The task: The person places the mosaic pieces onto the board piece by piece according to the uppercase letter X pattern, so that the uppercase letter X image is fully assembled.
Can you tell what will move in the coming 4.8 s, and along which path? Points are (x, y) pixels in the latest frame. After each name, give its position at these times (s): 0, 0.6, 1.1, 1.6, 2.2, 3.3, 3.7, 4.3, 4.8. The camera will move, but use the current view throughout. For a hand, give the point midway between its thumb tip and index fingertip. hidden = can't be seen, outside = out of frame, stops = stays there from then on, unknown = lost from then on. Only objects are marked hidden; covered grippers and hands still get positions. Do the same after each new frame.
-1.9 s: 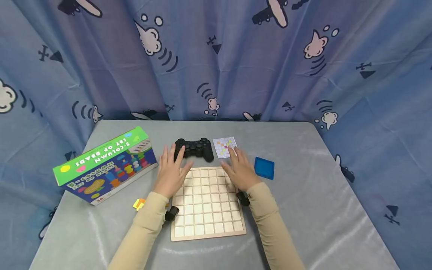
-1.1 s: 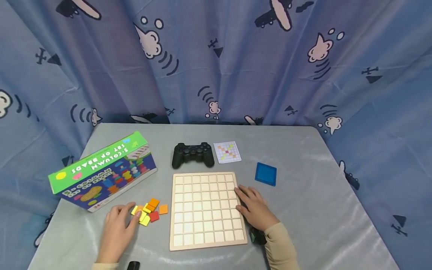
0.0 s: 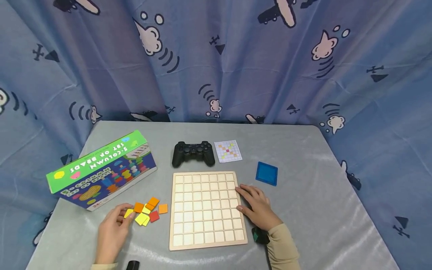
yellow square mosaic tile: (128, 214) (158, 190) (186, 185) stops
yellow square mosaic tile: (140, 219) (140, 219) (140, 219) (140, 219) (140, 219) (140, 219) (140, 219) (137, 217) (155, 202)
left hand: (141, 209) (166, 191) (194, 185) (196, 186) (196, 187) (149, 217) (150, 219) (147, 212) (164, 201)

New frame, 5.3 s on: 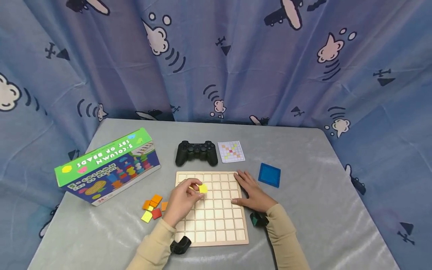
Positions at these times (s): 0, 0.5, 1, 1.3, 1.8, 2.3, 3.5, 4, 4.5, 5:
yellow square mosaic tile: (203, 189) (222, 183) stops
yellow square mosaic tile: (146, 217) (146, 217) (146, 217) (146, 217) (146, 217) (146, 217) (146, 215) (144, 217) (144, 215) (174, 196)
left hand: (211, 189) (230, 183) (232, 185) (232, 185) (233, 186) (215, 182) (153, 211) (153, 215) (153, 213) (181, 197)

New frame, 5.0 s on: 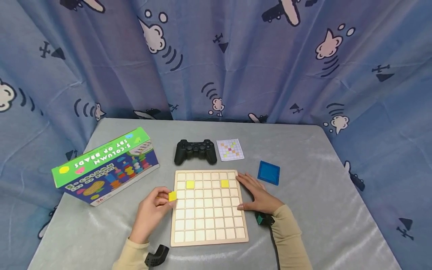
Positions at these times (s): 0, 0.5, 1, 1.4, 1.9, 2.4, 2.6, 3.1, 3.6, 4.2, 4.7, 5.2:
yellow square mosaic tile: (173, 196) (196, 187) (200, 192) stops
orange square mosaic tile: (146, 205) (146, 205) (146, 205) (146, 205) (146, 205) (146, 205) (146, 205) (146, 205) (146, 205) (144, 202) (164, 186) (201, 183)
left hand: (180, 196) (203, 188) (207, 192) (205, 193) (206, 193) (206, 194) (202, 194) (163, 199) (157, 203) (156, 200) (175, 185) (211, 183)

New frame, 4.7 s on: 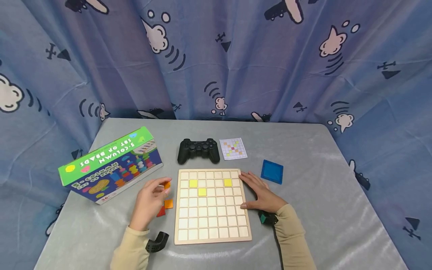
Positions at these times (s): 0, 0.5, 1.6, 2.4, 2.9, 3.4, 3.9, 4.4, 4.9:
orange square mosaic tile: (167, 185) (204, 182) (220, 192) stops
yellow square mosaic tile: (154, 205) (154, 205) (154, 205) (154, 205) (154, 205) (154, 205) (151, 207) (147, 207) (157, 193)
left hand: (178, 184) (214, 182) (230, 191) (222, 189) (162, 201) (162, 202) (160, 205) (156, 207) (166, 193)

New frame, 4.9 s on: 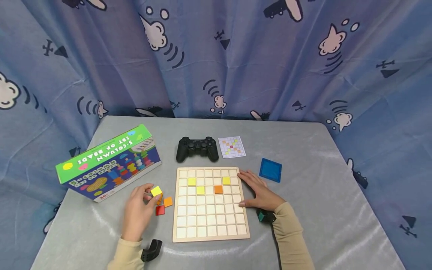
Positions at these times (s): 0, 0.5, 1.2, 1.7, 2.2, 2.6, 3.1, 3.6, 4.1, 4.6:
yellow square mosaic tile: (156, 191) (190, 189) (209, 199) stops
orange square mosaic tile: (158, 195) (158, 195) (158, 195) (158, 195) (158, 195) (158, 195) (158, 195) (158, 195) (156, 195) (180, 197)
left hand: (165, 191) (199, 189) (218, 199) (218, 199) (219, 199) (213, 195) (167, 195) (167, 195) (166, 194) (188, 198)

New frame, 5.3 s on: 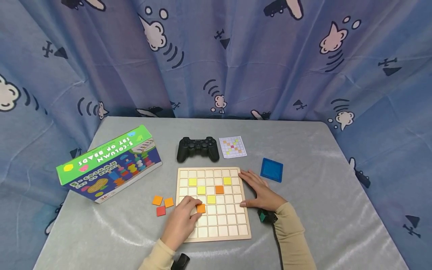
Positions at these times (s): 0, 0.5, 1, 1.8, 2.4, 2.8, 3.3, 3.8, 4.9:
orange square mosaic tile: (157, 200) (157, 200) (157, 200) (157, 200) (157, 200) (157, 202) (158, 203) (161, 195) (219, 211)
left hand: (210, 209) (211, 210) (211, 209) (172, 196) (164, 202) (166, 203) (166, 202) (169, 196) (227, 213)

